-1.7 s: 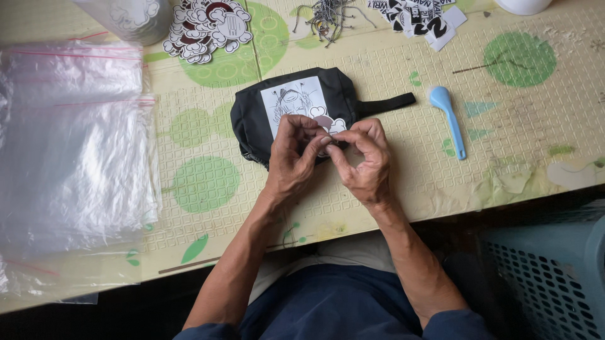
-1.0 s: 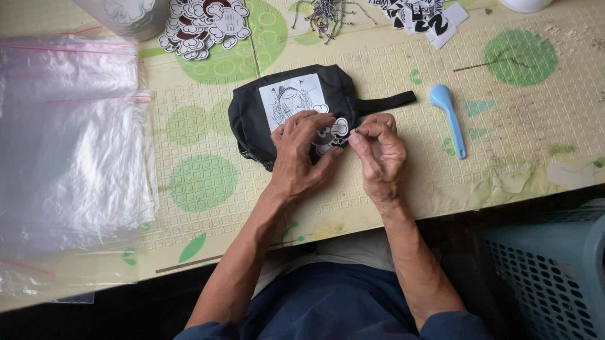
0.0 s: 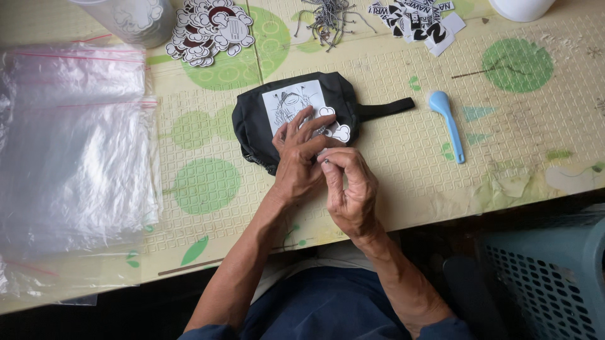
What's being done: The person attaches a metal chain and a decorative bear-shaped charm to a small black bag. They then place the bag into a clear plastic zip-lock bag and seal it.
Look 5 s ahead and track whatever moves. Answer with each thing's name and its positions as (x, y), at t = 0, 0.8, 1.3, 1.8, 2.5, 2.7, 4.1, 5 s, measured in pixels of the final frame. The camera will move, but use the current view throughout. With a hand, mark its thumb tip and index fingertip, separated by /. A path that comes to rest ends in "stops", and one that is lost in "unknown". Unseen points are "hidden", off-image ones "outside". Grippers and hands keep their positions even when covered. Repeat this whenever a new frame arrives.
thin metal chain: (324, 159) (336, 163) (356, 148) hidden hidden hidden hidden hidden
white illustrated thanks card: (294, 107) (294, 107) (294, 107) (294, 107) (294, 107) (294, 107) (297, 112) (296, 120)
left hand: (340, 152)/(340, 149) (340, 154)/(341, 138) (345, 157)/(324, 140) (339, 155)/(332, 136) (333, 155)/(334, 127) (334, 154)/(324, 137) (304, 113)/(288, 76) (218, 75)/(214, 63)
right hand: (327, 160)/(324, 163) (337, 175)/(333, 178) (376, 137)/(379, 141) (339, 110)/(336, 108) (328, 114)/(329, 85) (324, 119)/(314, 89) (422, 16)/(414, 21) outside

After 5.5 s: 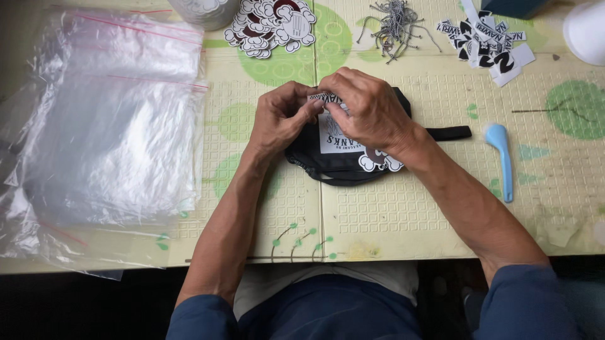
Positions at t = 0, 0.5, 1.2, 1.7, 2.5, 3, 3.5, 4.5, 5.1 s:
NAWRI logo sticker: (324, 98) (324, 95) (325, 101) (326, 108) (318, 106) (331, 121) stops
left hand: (322, 103)/(319, 93) (317, 100)/(317, 93) (311, 103)/(313, 103) (314, 110)/(318, 108) (314, 108)/(317, 101) (326, 122)/(326, 119) (303, 106)/(302, 93) (307, 101)/(306, 90) (306, 100)/(306, 91)
right hand: (330, 103)/(322, 91) (327, 93)/(326, 89) (325, 109)/(323, 99) (330, 107)/(328, 101) (330, 109)/(327, 114) (334, 126)/(337, 127) (341, 135)/(339, 129) (409, 113)/(406, 99) (410, 113)/(405, 101)

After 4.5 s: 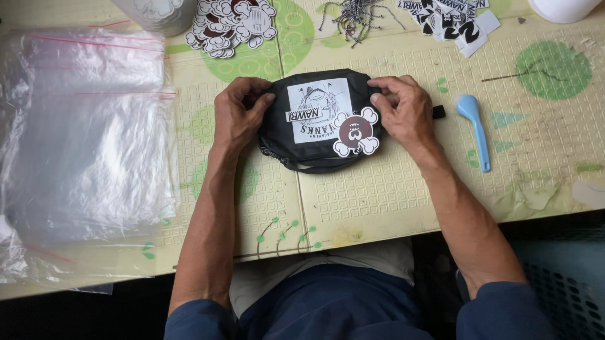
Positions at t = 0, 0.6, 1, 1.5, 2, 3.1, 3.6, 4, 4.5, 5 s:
small black pouch: (319, 119) (319, 120) (319, 121) (320, 124) (319, 122) (317, 125) (313, 130) stops
clear zip-lock bag: (93, 162) (93, 162) (93, 162) (93, 162) (95, 181) (75, 189) outside (148, 216) (274, 275) (205, 174)
left hand: (272, 96)/(269, 85) (270, 95)/(269, 86) (273, 96)/(271, 85) (192, 88)/(183, 80) (148, 106)/(148, 107) (69, 116)/(57, 110) outside (148, 280)/(196, 258) (186, 297)/(191, 284) (101, 126)/(81, 109)
right hand: (376, 96)/(371, 82) (377, 95)/(370, 84) (376, 96)/(371, 84) (371, 99)/(369, 88) (373, 98)/(370, 86) (374, 98)/(371, 86) (381, 86)/(391, 67) (243, 227)/(217, 131) (335, 188)/(348, 192) (286, 138)/(294, 112)

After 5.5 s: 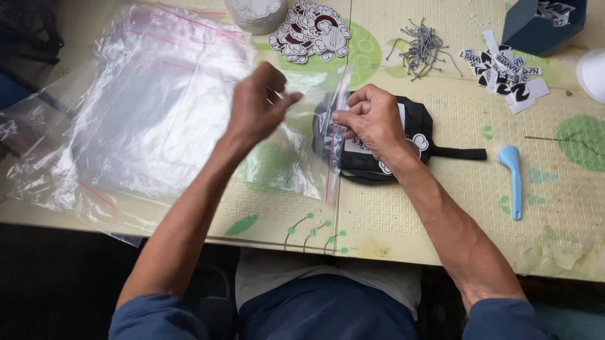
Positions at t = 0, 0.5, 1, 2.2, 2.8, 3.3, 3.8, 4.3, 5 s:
small black pouch: (372, 138) (372, 138) (374, 137) (396, 138) (381, 138) (375, 141) (361, 139) (357, 136) (353, 134)
clear zip-lock bag: (260, 132) (254, 134) (244, 123) (263, 122) (261, 126) (262, 125) (265, 124) (269, 124) (271, 125)
left hand: (301, 100)/(284, 85) (304, 123)/(297, 111) (299, 119)/(288, 117) (333, 123)/(330, 114) (336, 123)/(334, 111) (334, 124)/(331, 110) (332, 126)/(329, 112) (335, 143)/(324, 132) (329, 182)/(324, 184)
right hand: (331, 115)/(349, 106) (334, 111)/(348, 103) (364, 89)/(361, 89) (399, 87)/(390, 88) (368, 87)/(360, 88) (440, 138)/(441, 133) (416, 137)/(420, 132) (417, 140)/(423, 137) (403, 144)/(409, 142)

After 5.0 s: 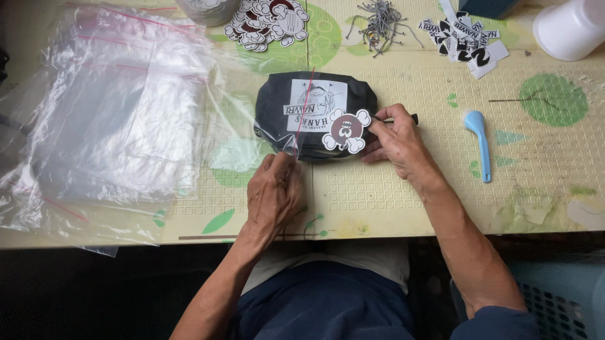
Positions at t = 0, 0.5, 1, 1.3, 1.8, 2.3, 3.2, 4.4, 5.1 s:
small black pouch: (316, 116) (304, 113) (302, 114) (275, 114) (199, 108) (179, 104) (310, 112) stops
clear zip-lock bag: (229, 115) (225, 116) (227, 115) (226, 115) (209, 115) (214, 111) (339, 113) (325, 114) (327, 118)
left hand: (297, 167)/(292, 170) (316, 128)/(296, 125) (303, 110)/(298, 98) (297, 109)/(298, 97) (289, 89)/(279, 80) (255, 88)/(240, 82) (309, 138)/(286, 131) (247, 127)/(248, 119) (246, 126)/(246, 117)
right hand: (367, 120)/(373, 118) (350, 127)/(360, 123) (347, 128)/(355, 124) (326, 122)/(330, 120) (289, 74)/(262, 98) (281, 90)/(272, 109) (433, 106)/(429, 101) (343, 99)/(341, 102) (363, 103)/(360, 115)

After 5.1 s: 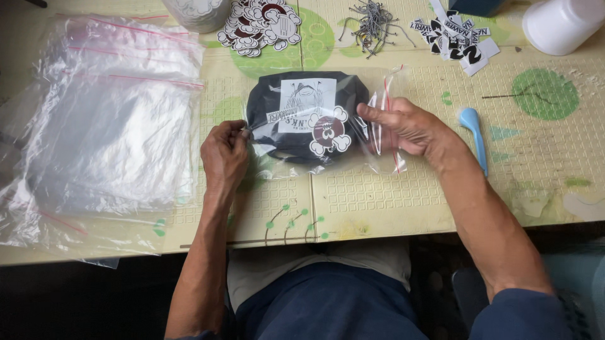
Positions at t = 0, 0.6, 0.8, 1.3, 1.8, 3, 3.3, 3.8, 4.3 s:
left hand: (244, 133)/(243, 124) (248, 155)/(234, 149) (248, 173)/(233, 157) (232, 172)/(219, 159) (311, 108)/(289, 76) (403, 140)/(389, 99) (402, 138)/(388, 98) (393, 73)/(390, 56) (385, 68)/(393, 65)
right hand: (359, 107)/(357, 118) (407, 172)/(424, 122) (406, 193)/(425, 132) (413, 171)/(431, 135) (312, 121)/(319, 85) (410, 60)/(412, 54) (394, 72)/(398, 63) (396, 68)/(405, 62) (398, 89)/(409, 76)

